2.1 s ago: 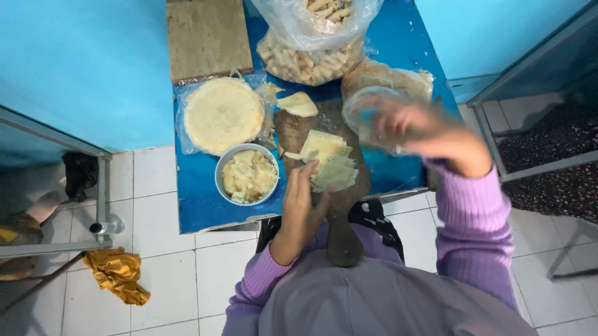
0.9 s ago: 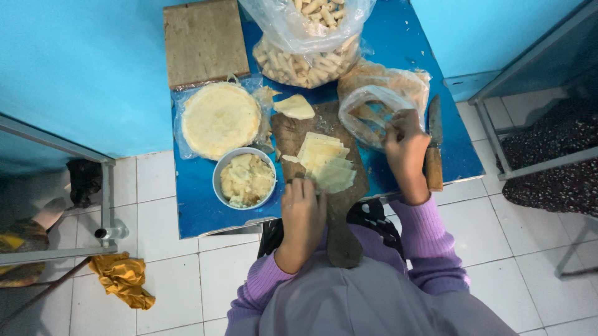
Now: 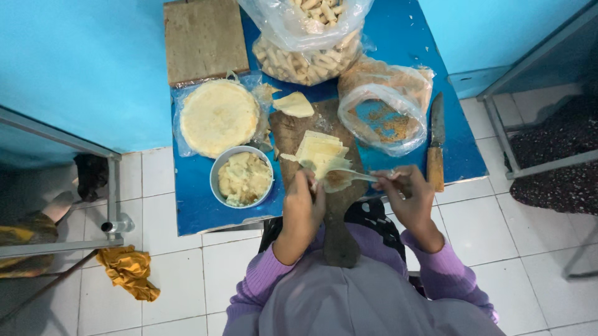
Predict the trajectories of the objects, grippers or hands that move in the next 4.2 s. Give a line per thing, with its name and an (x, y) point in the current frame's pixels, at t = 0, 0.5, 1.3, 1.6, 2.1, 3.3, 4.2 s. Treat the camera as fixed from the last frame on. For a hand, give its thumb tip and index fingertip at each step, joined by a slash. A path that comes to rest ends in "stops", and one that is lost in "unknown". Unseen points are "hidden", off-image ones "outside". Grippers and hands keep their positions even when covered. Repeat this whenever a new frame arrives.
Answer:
small white plastic spoon: (353, 175) (353, 176) (400, 133) (391, 134) stops
left hand: (320, 183)/(312, 178) (321, 182)/(313, 177) (327, 187)/(326, 182) (329, 188)/(329, 178) (330, 190)/(332, 178) (326, 186)/(328, 178) (324, 186)/(325, 178)
right hand: (383, 179)/(393, 175) (381, 183)/(389, 183) (417, 145)/(425, 135) (356, 177)/(362, 163) (346, 181)/(355, 165) (342, 182)/(342, 169) (336, 178)/(329, 160)

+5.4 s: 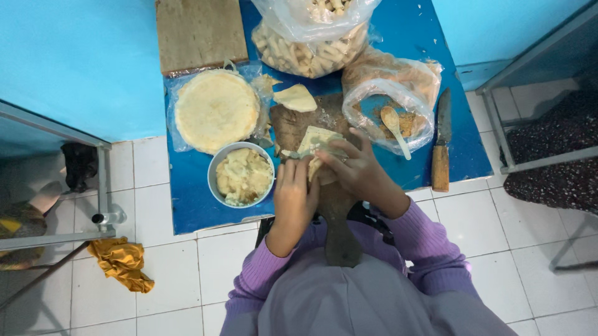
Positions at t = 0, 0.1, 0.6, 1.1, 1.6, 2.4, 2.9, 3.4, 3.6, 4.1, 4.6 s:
small white plastic spoon: (396, 131) (396, 131) (396, 131) (396, 131) (393, 127) (396, 138) (350, 165) (339, 168) (339, 168) (405, 134) (397, 134)
thin pastry wrapper piece: (316, 155) (315, 153) (328, 163) hidden hidden hidden hidden hidden hidden hidden hidden
left hand: (314, 175)/(310, 158) (315, 177)/(310, 156) (332, 177)/(318, 150) (330, 183)/(318, 160) (320, 180)/(308, 174) (318, 181)/(314, 170) (311, 184)/(308, 170) (309, 182)/(305, 173) (310, 181)/(305, 173) (316, 183)/(313, 178) (320, 187)/(321, 177)
right hand: (329, 169)/(321, 154) (330, 161)/(325, 150) (341, 174)/(332, 142) (396, 74)/(431, 10) (403, 140)/(413, 127) (408, 142)/(418, 133) (377, 164)/(381, 156) (366, 173)/(370, 165) (366, 171)/(371, 161) (420, 140)/(434, 127) (343, 176)/(349, 159)

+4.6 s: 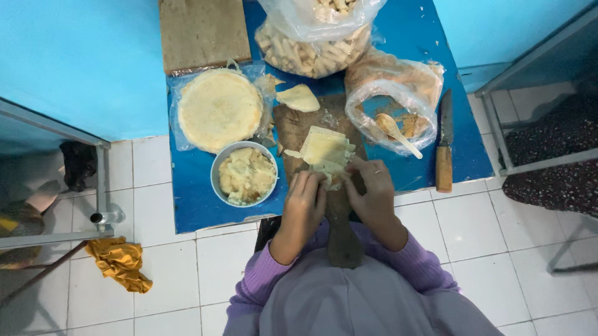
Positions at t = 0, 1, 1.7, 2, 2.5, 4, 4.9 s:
thin pastry wrapper piece: (330, 175) (330, 173) (327, 171) (323, 168) (322, 166) (319, 147) hidden
left hand: (322, 187)/(322, 177) (325, 188)/(325, 176) (322, 189)/(326, 177) (317, 182)/(320, 173) (320, 185)/(322, 174) (317, 170)/(307, 146) (324, 178)/(314, 156)
right hand: (344, 176)/(351, 160) (337, 189)/(341, 175) (338, 186)/(336, 173) (335, 175)/(337, 153) (333, 180)/(331, 163) (331, 153)/(335, 126) (408, 105)/(422, 73)

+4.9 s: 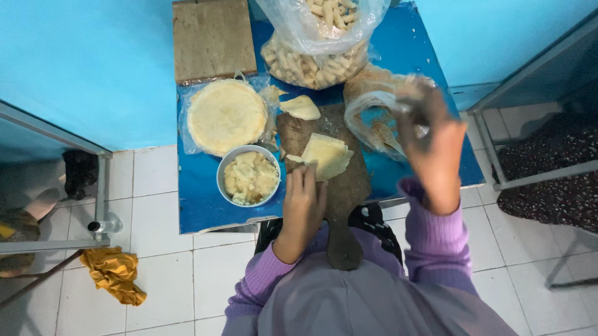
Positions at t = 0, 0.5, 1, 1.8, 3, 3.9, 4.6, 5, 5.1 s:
small white plastic spoon: (392, 141) (397, 144) (393, 142) (336, 175) (401, 133) (396, 137) stops
thin pastry wrapper piece: (329, 164) (331, 166) (331, 164) (324, 184) (327, 180) (320, 178) stops
left hand: (324, 185)/(314, 163) (320, 176)/(310, 167) (322, 175)/(312, 169) (307, 189)/(300, 177) (316, 189)/(314, 183) (319, 195)/(318, 183) (321, 198)/(319, 184) (325, 197)/(323, 185) (324, 198)/(323, 186)
right hand: (403, 115)/(415, 85) (403, 146)/(415, 135) (402, 141)/(411, 135) (354, 179)/(358, 170) (402, 149)/(412, 133) (327, 195)/(329, 180) (337, 187)/(342, 172) (334, 193)/(334, 176) (336, 194)/(334, 177)

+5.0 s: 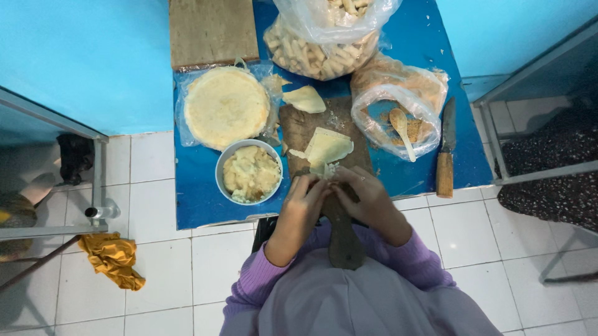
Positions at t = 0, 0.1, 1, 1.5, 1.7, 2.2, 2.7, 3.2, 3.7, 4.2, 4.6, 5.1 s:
left hand: (327, 193)/(325, 180) (326, 194)/(325, 182) (324, 196)/(326, 182) (324, 195)/(326, 180) (320, 192)/(324, 183) (315, 189)/(318, 182) (316, 193)/(321, 181) (316, 181)/(317, 177) (313, 178)/(314, 161) (327, 182)/(313, 153) (332, 183)/(314, 153) (336, 183)/(314, 148)
right hand: (336, 188)/(337, 171) (338, 190)/(337, 173) (337, 191)/(338, 175) (336, 189)/(332, 174) (335, 190)/(334, 176) (337, 187)/(328, 173) (335, 185)/(331, 156) (332, 183)/(327, 166) (329, 176)/(325, 158) (338, 169)/(347, 133) (339, 185)/(346, 138) (341, 183)/(337, 139)

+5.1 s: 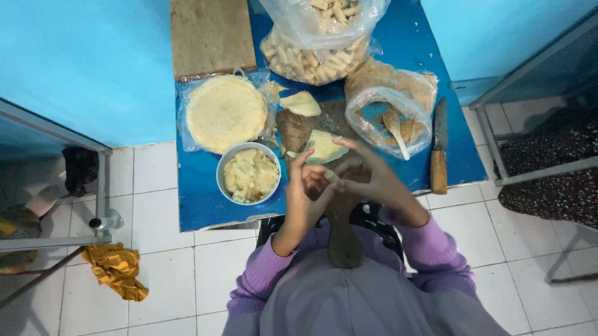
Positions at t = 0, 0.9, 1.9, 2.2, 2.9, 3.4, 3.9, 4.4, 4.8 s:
small white plastic spoon: (397, 134) (396, 134) (398, 136) (407, 136) (340, 174) (341, 175) (402, 136) (394, 137) (394, 137)
thin pastry wrapper piece: hidden (326, 148) (329, 175) (328, 176) (327, 177) (326, 178) (328, 176) (327, 175) (323, 173)
left hand: (334, 184)/(312, 151) (317, 163)/(308, 160) (319, 189)/(315, 172) (315, 190)/(310, 170) (308, 180)/(305, 167) (309, 180)/(305, 167) (312, 182)/(312, 174) (320, 184)/(319, 175) (318, 187)/(319, 175)
right hand: (339, 183)/(334, 141) (395, 141)/(411, 124) (413, 138)/(422, 131) (421, 141)/(432, 133) (365, 182)/(368, 178) (364, 184)/(365, 182) (416, 148)/(427, 139) (344, 175)/(353, 152) (333, 176)/(343, 155)

